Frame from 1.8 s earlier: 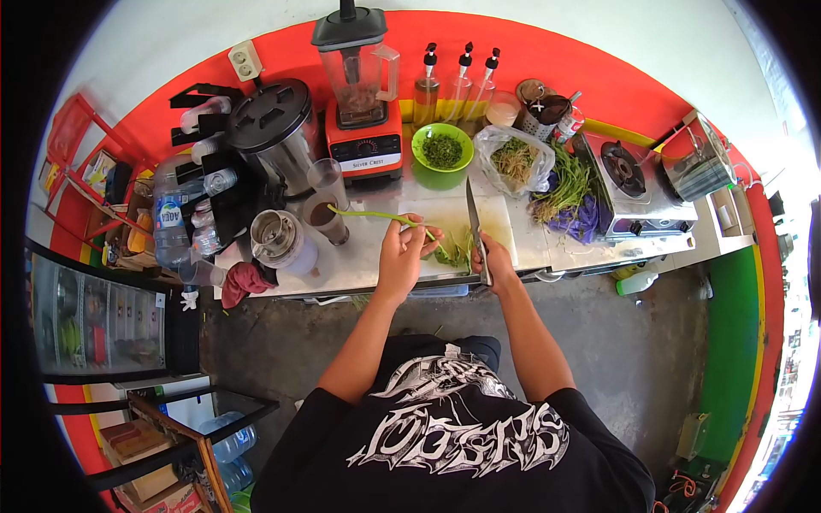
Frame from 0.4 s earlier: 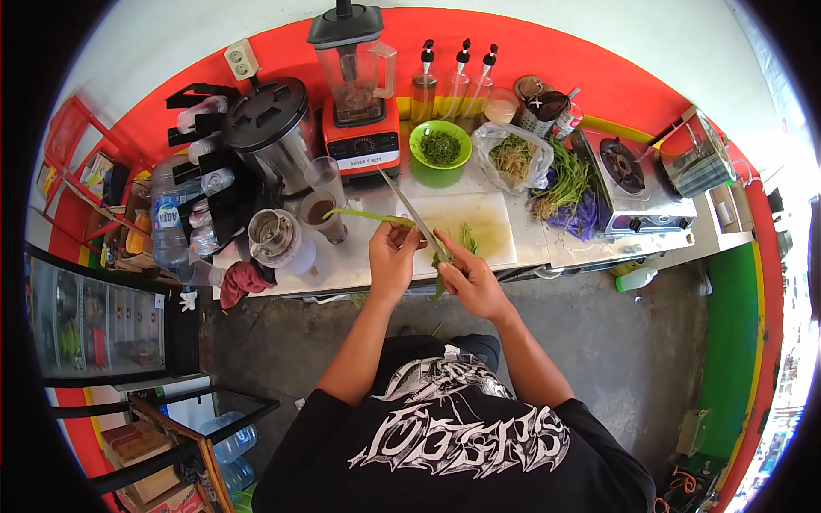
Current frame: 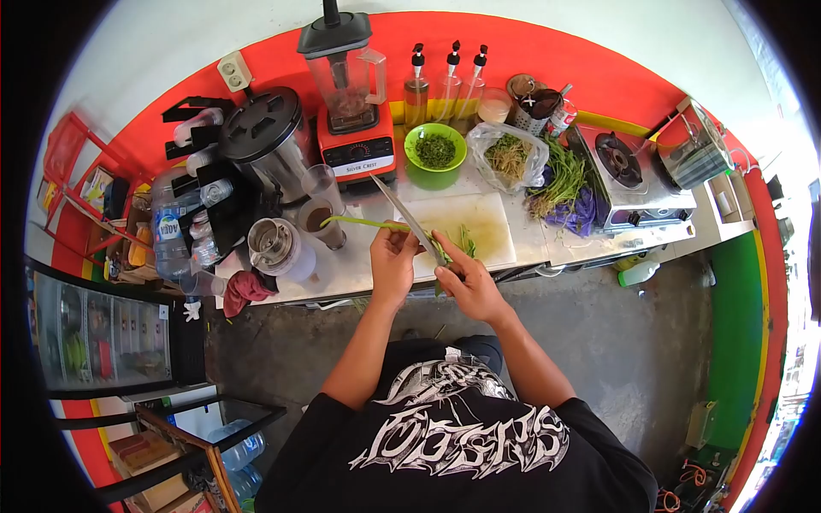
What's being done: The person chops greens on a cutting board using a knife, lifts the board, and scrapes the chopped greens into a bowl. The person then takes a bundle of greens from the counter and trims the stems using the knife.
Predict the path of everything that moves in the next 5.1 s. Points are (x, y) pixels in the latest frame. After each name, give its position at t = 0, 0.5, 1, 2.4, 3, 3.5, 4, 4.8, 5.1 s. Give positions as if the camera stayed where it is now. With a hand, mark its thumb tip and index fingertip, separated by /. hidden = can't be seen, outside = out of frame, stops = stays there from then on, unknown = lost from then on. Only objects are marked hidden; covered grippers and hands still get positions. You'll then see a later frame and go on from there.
kitchen knife: (413, 224) (436, 217) (465, 197) (474, 210) (466, 214) (452, 211) (452, 215) (446, 216) (465, 213)
long green vegetable stalk: (385, 226) (398, 215) (439, 202) (428, 231) (420, 219) (427, 217) (420, 218) (408, 229) (411, 225)
left hand: (417, 225)/(414, 227) (436, 217)/(432, 219) (466, 197)/(461, 199) (435, 225)/(432, 223) (442, 219)/(439, 216) (453, 217)/(450, 216) (449, 219)/(446, 214) (437, 226)/(436, 223) (427, 220)/(426, 219)
right hand: (439, 268)/(438, 228) (458, 261)/(452, 228) (494, 233)/(480, 203) (482, 213)/(472, 223) (479, 225)/(464, 208) (472, 240)/(459, 213) (472, 241)/(457, 214) (457, 237)/(450, 217) (474, 213)/(464, 223)

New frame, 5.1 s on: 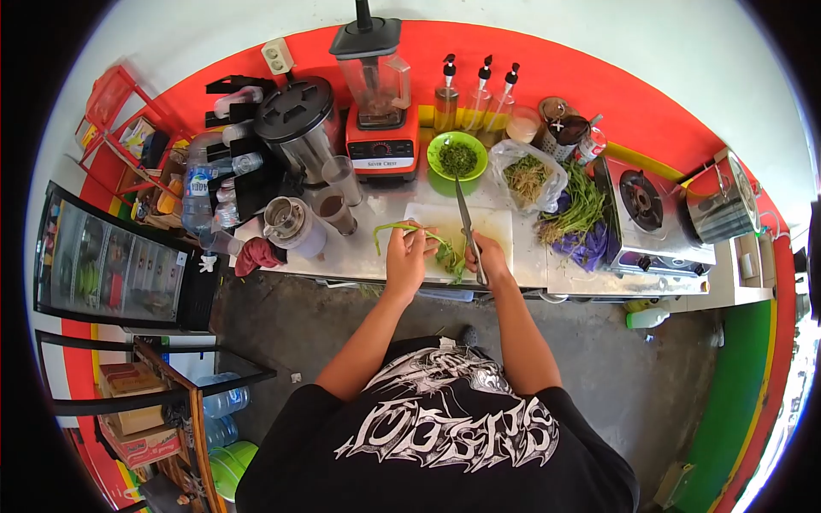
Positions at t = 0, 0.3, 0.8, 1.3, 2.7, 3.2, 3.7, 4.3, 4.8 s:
kitchen knife: (467, 226) (477, 227) (482, 246) (439, 230) (429, 197) (446, 216) (442, 206) (415, 198) (410, 199)
long green vegetable stalk: (407, 228) (408, 228) (389, 235) (381, 235) (406, 201) (401, 221) (392, 228) (406, 220) (403, 240)
small pile of green leaves: (450, 259) (450, 259) (462, 259) (429, 241) stops
left hand: (421, 227)/(422, 226) (417, 227)/(419, 225) (398, 234)/(401, 233) (387, 235)/(388, 233) (416, 207)/(415, 204) (408, 221)/(403, 221) (393, 228)/(391, 221) (407, 221)/(406, 217) (406, 230)/(408, 228)
right hand: (475, 227)/(464, 235) (482, 227)/(474, 226) (473, 270)/(479, 260) (431, 249)/(441, 240) (444, 228)/(426, 226) (454, 223)/(443, 233) (451, 213)/(442, 226) (437, 229)/(431, 203) (427, 236)/(425, 218)

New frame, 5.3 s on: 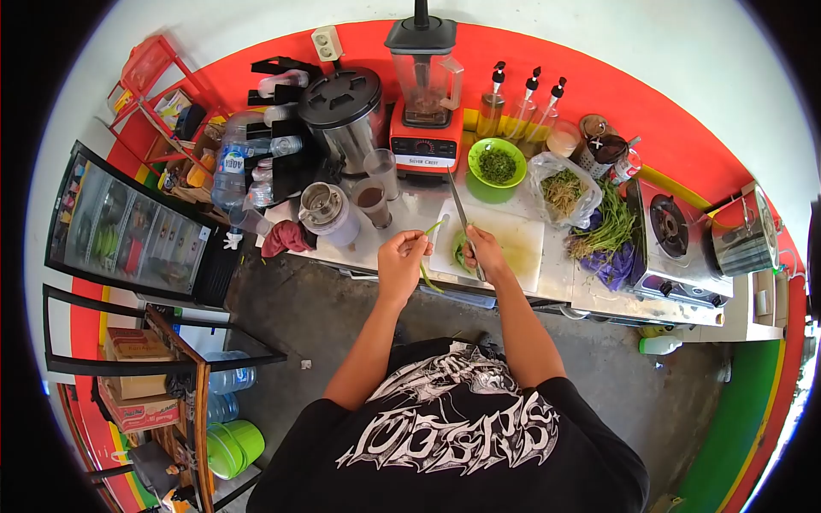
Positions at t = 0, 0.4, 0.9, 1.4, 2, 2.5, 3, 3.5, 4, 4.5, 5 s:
kitchen knife: (463, 221) (463, 215) (526, 239) (570, 244) (525, 251) (510, 245) (507, 238) (494, 239) (482, 229) (484, 229) (450, 258)
long green vegetable stalk: (423, 253) (440, 243) (509, 244) (511, 246) (509, 251) (503, 256) (499, 250) (474, 241) (459, 228) (454, 224) (455, 214)
left hand: (425, 234)/(427, 233) (438, 221)/(437, 219) (490, 228)/(492, 235) (504, 252)/(502, 253) (498, 254)/(492, 258) (495, 255)/(491, 258) (491, 252)/(487, 255) (474, 230)/(477, 224) (463, 229)/(463, 228) (459, 229)/(464, 226) (458, 221)/(464, 219)
right hand: (468, 223)/(457, 225) (463, 245)/(460, 237) (511, 235)/(507, 244) (554, 251)/(555, 248) (522, 271)/(531, 252) (511, 276)/(516, 249) (509, 273)/(513, 241) (485, 262)/(489, 262) (464, 256)/(471, 249) (496, 249)/(493, 243) (484, 287)/(479, 263)

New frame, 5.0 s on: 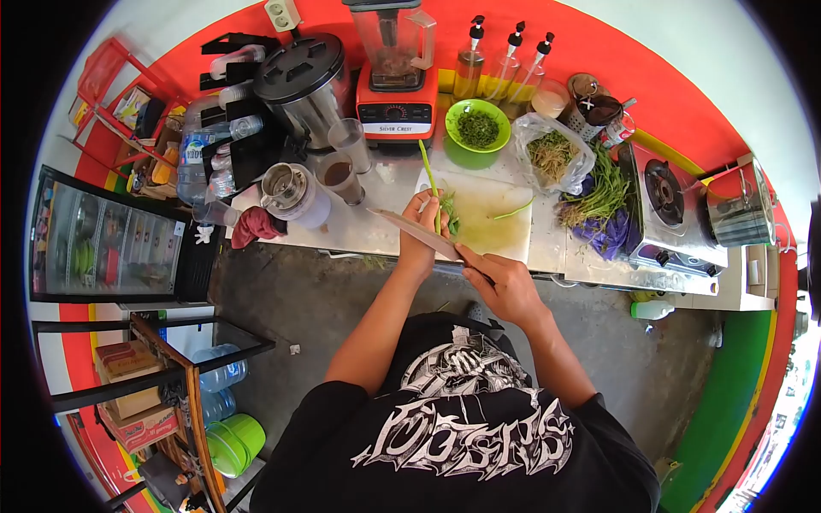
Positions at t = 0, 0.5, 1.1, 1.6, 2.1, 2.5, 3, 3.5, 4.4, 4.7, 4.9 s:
kitchen knife: (430, 239) (434, 246) (429, 241) (426, 237) (426, 233) (451, 214) (463, 217) (466, 219) (458, 206) (452, 203) (455, 200)
long green vegetable stalk: (432, 186) (437, 187) (444, 184) (431, 182) (433, 184) (436, 193) (440, 190) (453, 193) (454, 197) (454, 200) (463, 214)
left hand: (437, 194)/(443, 192) (439, 195)/(446, 190) (445, 194)/(454, 186) (432, 191)/(441, 183) (436, 193)/(443, 186) (434, 195)/(447, 194) (442, 197)/(454, 201) (452, 197)/(465, 198) (447, 195)/(459, 199) (448, 194)/(455, 197) (457, 204)/(462, 206)

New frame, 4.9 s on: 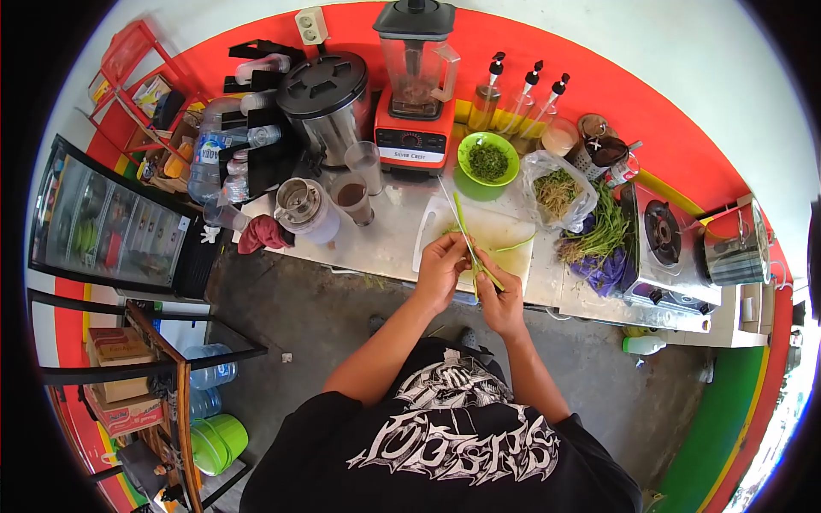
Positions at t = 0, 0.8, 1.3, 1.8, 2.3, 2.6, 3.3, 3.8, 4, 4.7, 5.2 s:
kitchen knife: (463, 233) (471, 244) (474, 245) (478, 245) (461, 243) (459, 240) (476, 247) (469, 245) (487, 246) (504, 263) (528, 274)
long green vegetable stalk: (470, 248) (480, 270) (485, 280) (489, 282) (495, 287) (492, 284) (488, 257) (478, 251) (452, 250) (454, 232) (446, 243)
left hand: (464, 237)/(469, 240) (469, 240)/(476, 245) (471, 243)/(478, 246) (479, 251)/(487, 250) (473, 251)/(482, 252) (478, 262)/(487, 260) (477, 265)/(479, 271) (470, 260)/(471, 268) (448, 256)/(450, 262) (455, 235)/(449, 232) (492, 251)/(493, 243)
right hand: (479, 272)/(475, 247) (484, 280)/(481, 255) (486, 282)/(485, 259) (489, 282)/(487, 258) (485, 280)/(491, 250) (486, 282)/(494, 246) (498, 280)/(509, 241) (489, 271)/(502, 237) (501, 271)/(514, 239) (509, 300)/(529, 278) (523, 309)/(534, 302)

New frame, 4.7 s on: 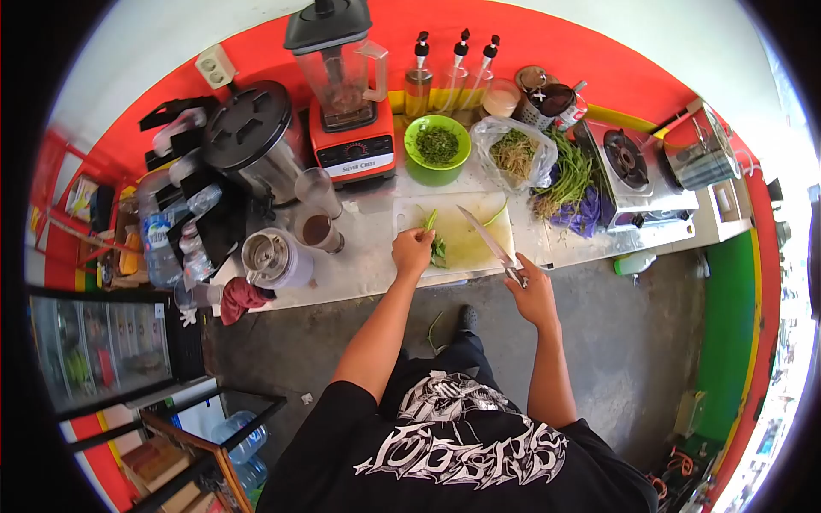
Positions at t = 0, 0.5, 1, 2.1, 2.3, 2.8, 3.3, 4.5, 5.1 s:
kitchen knife: (491, 244) (517, 245) (527, 236) (499, 254) (502, 255) (508, 254) (511, 254) (509, 262) (512, 261)
cut green stem piece: (491, 218) (491, 220) (483, 222) (464, 214) (468, 215) (472, 214) (476, 216) (496, 238) (493, 233)
left hand: (431, 230)/(423, 229) (472, 234)/(471, 226) (484, 236)/(480, 227) (481, 223)/(480, 222) (487, 224)/(485, 219) (491, 223)/(491, 218) (498, 226)/(497, 225) (506, 238)/(510, 243) (507, 231)/(510, 243)
right hand: (508, 278)/(520, 250) (525, 281)/(531, 270) (539, 261)/(539, 254) (531, 272)/(526, 252) (534, 273)/(529, 251) (538, 273)/(534, 252) (543, 271)/(538, 251) (542, 276)/(538, 254) (542, 278)/(539, 256)

